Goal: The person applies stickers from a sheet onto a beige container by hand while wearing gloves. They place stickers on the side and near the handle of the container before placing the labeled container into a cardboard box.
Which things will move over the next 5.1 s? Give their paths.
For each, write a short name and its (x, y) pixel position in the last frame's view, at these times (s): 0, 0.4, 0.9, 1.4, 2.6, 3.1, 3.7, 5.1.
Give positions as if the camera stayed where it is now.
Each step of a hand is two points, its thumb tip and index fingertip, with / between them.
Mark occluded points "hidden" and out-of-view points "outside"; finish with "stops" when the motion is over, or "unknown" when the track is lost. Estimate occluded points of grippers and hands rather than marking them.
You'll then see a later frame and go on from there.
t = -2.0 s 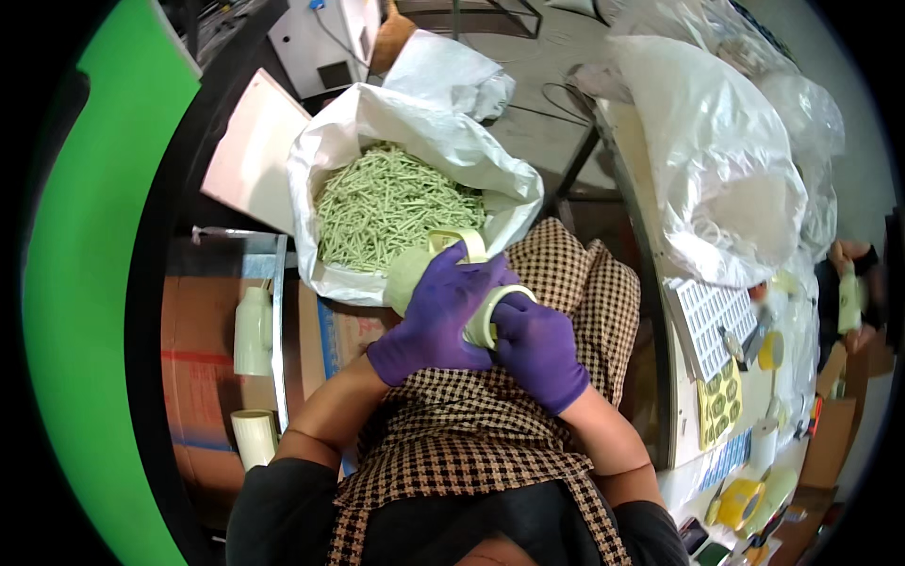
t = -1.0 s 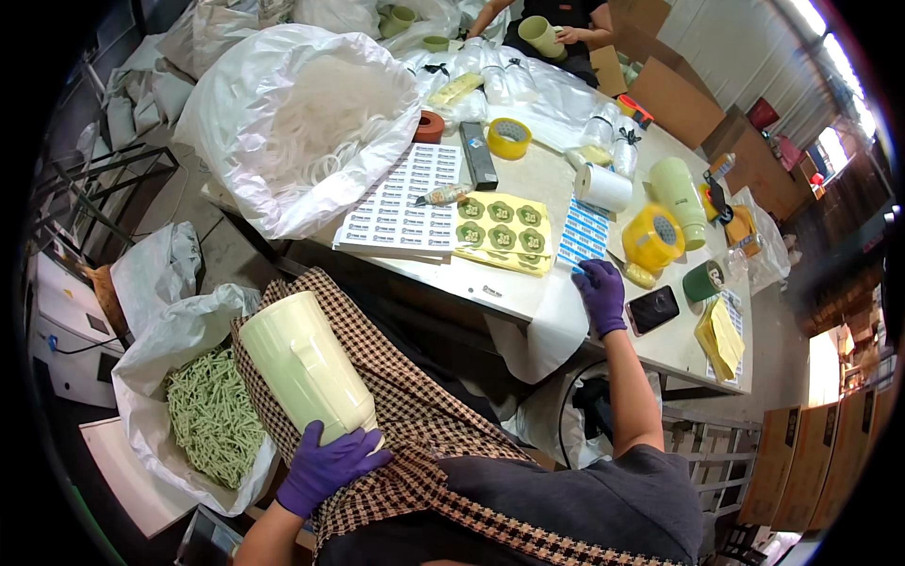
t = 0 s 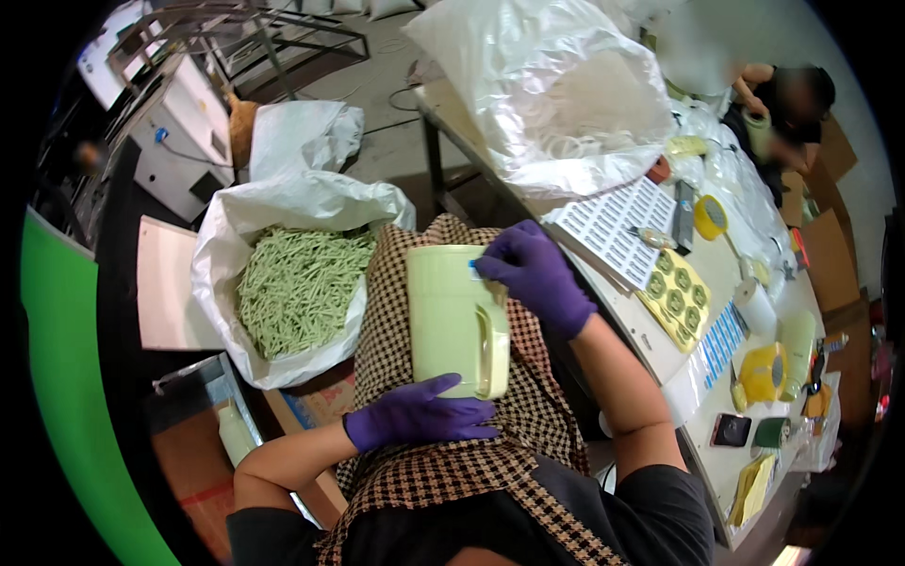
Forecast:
beige plastic jug: (455, 320) (419, 342) (471, 344) (477, 338) (477, 338) (477, 338) (425, 359) (461, 349)
green flower-shaped sticker: (699, 296) (699, 296) (698, 293) (697, 291) (704, 292) (634, 300) (462, 369) hidden
left hand: (460, 417)/(490, 422) (373, 339)/(399, 280) (464, 255)/(472, 216) (648, 332)/(663, 302) (635, 326)/(660, 306) (540, 219)/(506, 209) (396, 266)/(414, 258) (576, 262)/(594, 250)
right hand: (479, 266)/(494, 254) (638, 278)/(648, 264) (654, 246)/(656, 222) (684, 309)/(689, 298) (718, 284)/(718, 272) (623, 353)/(632, 324) (492, 400)/(477, 378) (629, 251)/(631, 249)

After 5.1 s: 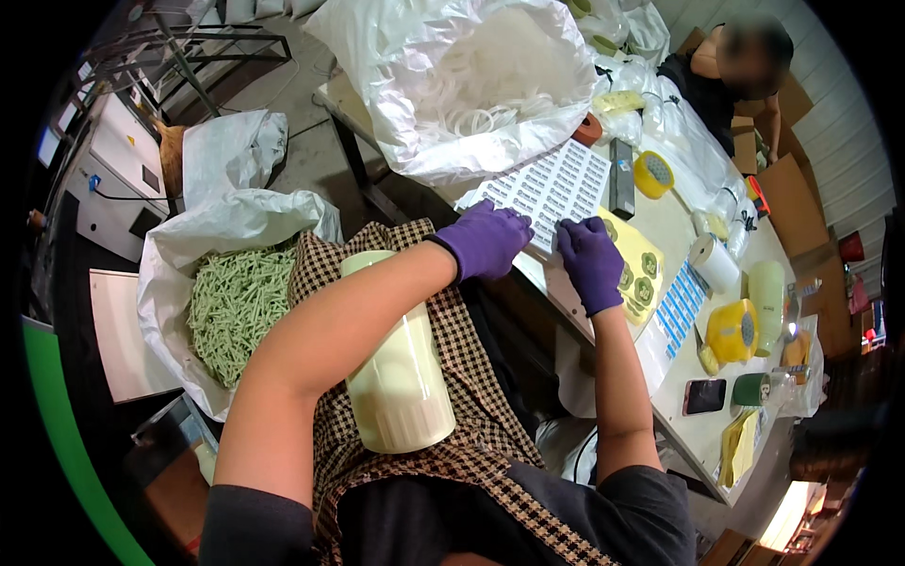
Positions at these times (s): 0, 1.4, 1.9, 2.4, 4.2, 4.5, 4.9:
beige plastic jug: (394, 361) (408, 351) (483, 331) hidden (708, 179) stops
beige plastic jug: (213, 477) (213, 477) (213, 477) (231, 497) (265, 350) (260, 300) (191, 303)
small white logo sticker: (557, 231) (398, 326) hidden hidden hidden hidden hidden
left hand: (502, 252)/(522, 235) (382, 332)/(359, 273) (428, 398)/(409, 326) (252, 517)/(258, 525) (214, 348)/(194, 331) (303, 325)/(226, 287) (226, 317)/(144, 307)
right hand: (561, 232)/(564, 228) (432, 351)/(399, 329) (486, 230)/(468, 209) (639, 188)/(643, 173) (334, 383)/(307, 344) (315, 342)/(271, 297) (486, 96)/(498, 80)

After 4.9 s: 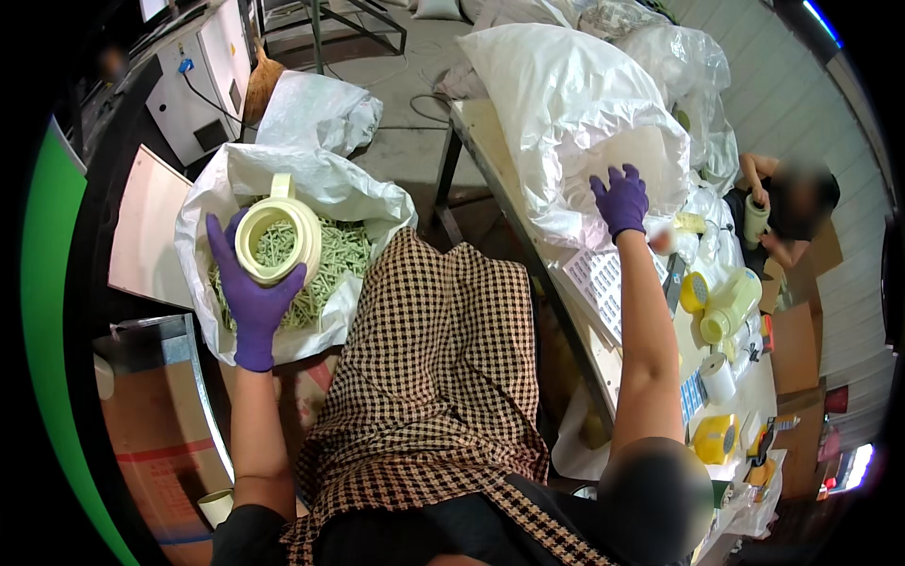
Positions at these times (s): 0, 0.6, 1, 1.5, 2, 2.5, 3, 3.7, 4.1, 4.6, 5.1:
beige plastic jug: (279, 241) (335, 323) (327, 329) (331, 334) (354, 324) (444, 328) (431, 322) (450, 337) (461, 329) (437, 371) (435, 369)
translucent white ring: hidden (426, 331) (378, 339) hidden hidden hidden hidden hidden hidden hidden hidden
blue barcode sticker: hidden hidden hidden hidden hidden (660, 429) (655, 412) (496, 295) (496, 250) hidden hidden
left hand: (307, 271)/(217, 217) (376, 355)/(355, 292) (389, 362)/(371, 297) (392, 359)/(374, 300) (383, 362)/(390, 315) (422, 421)/(436, 428) (409, 426)/(427, 418) (432, 428)/(456, 432) (427, 426)/(446, 405) (406, 272)/(431, 266) (399, 270)/(427, 261)
right hand: (590, 180)/(602, 170) (433, 350)/(428, 328) (385, 346)/(373, 338) (384, 365)/(376, 355) (448, 407)/(446, 385) (654, 431)/(665, 429) (652, 415)/(660, 416) (506, 287)/(507, 289) (547, 307)/(569, 291) (637, 320)/(646, 322) (644, 326)/(647, 320)

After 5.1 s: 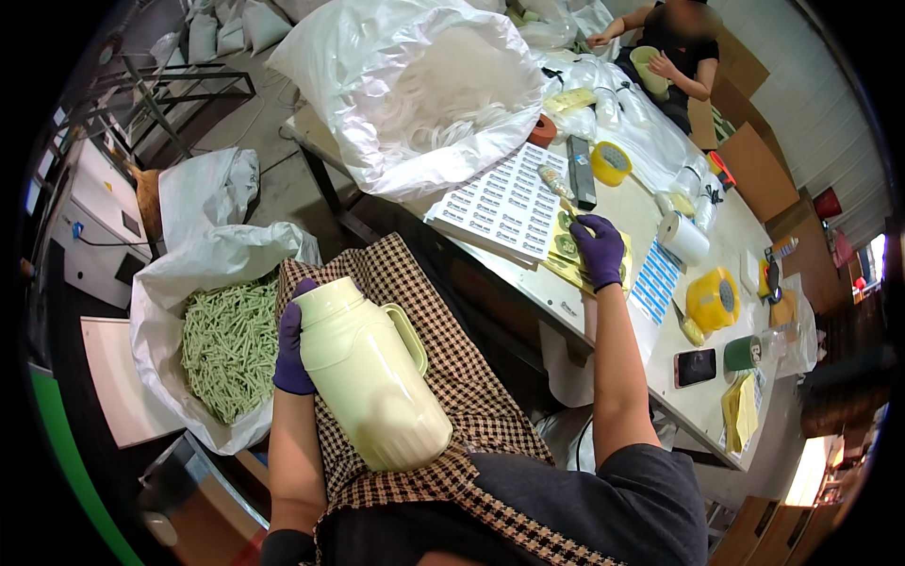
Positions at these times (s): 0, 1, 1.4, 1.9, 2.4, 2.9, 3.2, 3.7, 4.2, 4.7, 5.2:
beige plastic jug: (371, 376) (372, 377) (366, 379) (383, 362) (382, 368) (382, 368) (382, 368) (382, 368) (376, 364) (371, 364) (436, 311)
green flower-shaped sticker: (568, 222) (414, 391) (411, 380) hidden hidden hidden hidden hidden hidden hidden hidden
small white logo sticker: hidden hidden hidden hidden hidden hidden (528, 217) (525, 211) (382, 342) (370, 343) (443, 282)
small tape-wrapped knife: (554, 181) (554, 181) (554, 181) (551, 177) (535, 190) hidden hidden hidden hidden hidden hidden
left hand: (291, 304)/(313, 282) (297, 304)/(320, 282) (302, 301)/(314, 299) (356, 272)/(346, 265) (434, 263)/(434, 230) (492, 266)/(509, 228) (490, 263)/(509, 228) (386, 207)/(390, 174) (344, 340)/(318, 291) (335, 359)/(305, 309) outside
right hand: (579, 226)/(581, 218) (411, 377)/(407, 371) (429, 355)/(444, 313) (552, 180)/(555, 171) (548, 177)/(565, 159) (536, 227)/(537, 208) (529, 223)/(532, 215) (524, 246)/(519, 219) (413, 365)/(390, 340) (551, 231)/(550, 206) (426, 243)/(417, 224)

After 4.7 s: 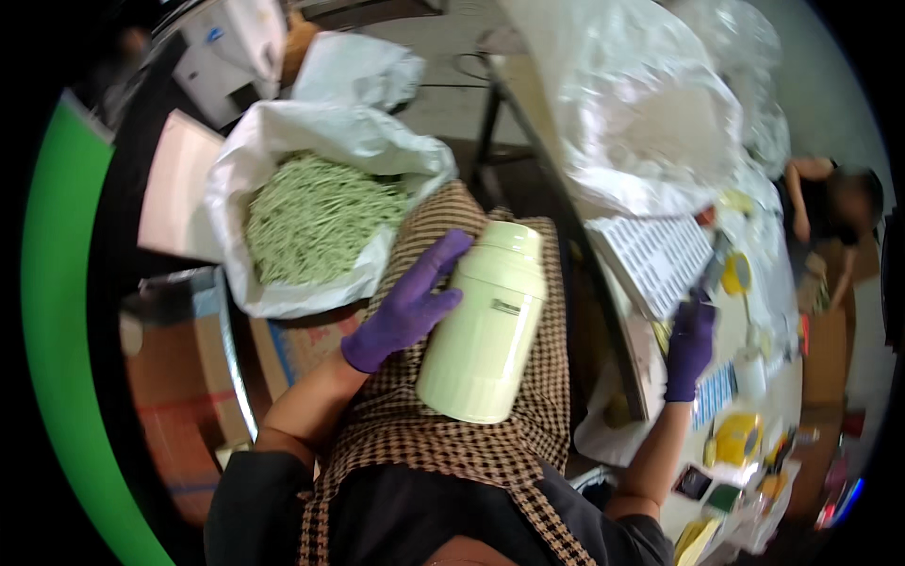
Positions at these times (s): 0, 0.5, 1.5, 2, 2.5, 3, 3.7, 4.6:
beige plastic jug: (484, 323) (544, 309) (774, 296) stops
beige plastic jug: (248, 449) (253, 450) (201, 377) (374, 354) (389, 329) (259, 240) (366, 320) (297, 354)
small white logo sticker: (505, 307) (573, 292) hidden hidden hidden hidden hidden hidden
translucent white ring: hidden hidden hidden hidden hidden hidden (638, 128) (407, 311)
left hand: (462, 300)/(461, 236) (231, 450)/(225, 444) (198, 356)/(189, 351) (395, 280)/(382, 253) (396, 329)/(378, 296) (249, 271)/(191, 230) (368, 339)/(314, 274) (416, 340)/(401, 278)
right hand: (680, 312)/(692, 292) (587, 252)/(586, 230) (677, 300)/(674, 291) (352, 408)/(337, 351) (384, 353)/(376, 334) (598, 173)/(595, 166) (636, 127)/(650, 130) (400, 335)/(402, 323)

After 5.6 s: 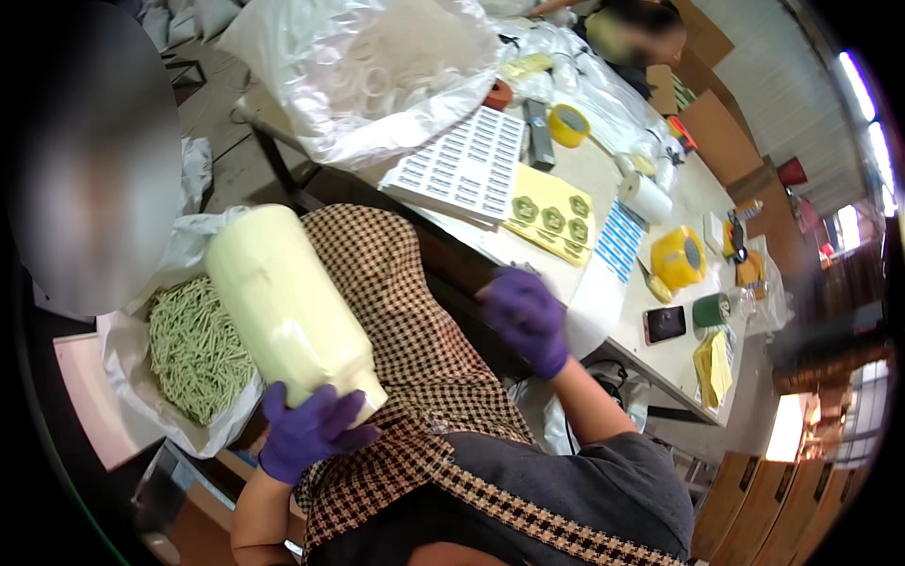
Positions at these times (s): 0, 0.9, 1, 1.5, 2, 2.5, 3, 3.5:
beige plastic jug: (294, 311) (324, 317) (329, 317) (338, 316) (343, 307) (253, 358) (347, 353) (342, 353)
blue barcode sticker: hidden (611, 259) (581, 236) (321, 259) (326, 253) hidden hidden hidden
left hand: (359, 424)/(361, 397) (341, 390)/(381, 390) (343, 380)/(387, 383) (339, 379)/(393, 377) (361, 382)/(405, 389) (155, 365)/(188, 233) (266, 266)/(314, 232) (253, 276)/(303, 222)
right hand: (488, 313)/(487, 295) (606, 260)/(612, 254) (582, 240)/(589, 238) (326, 251)/(331, 250) (324, 260)/(337, 226) (532, 210)/(541, 194) (533, 200)/(540, 195) (552, 219)/(550, 209)

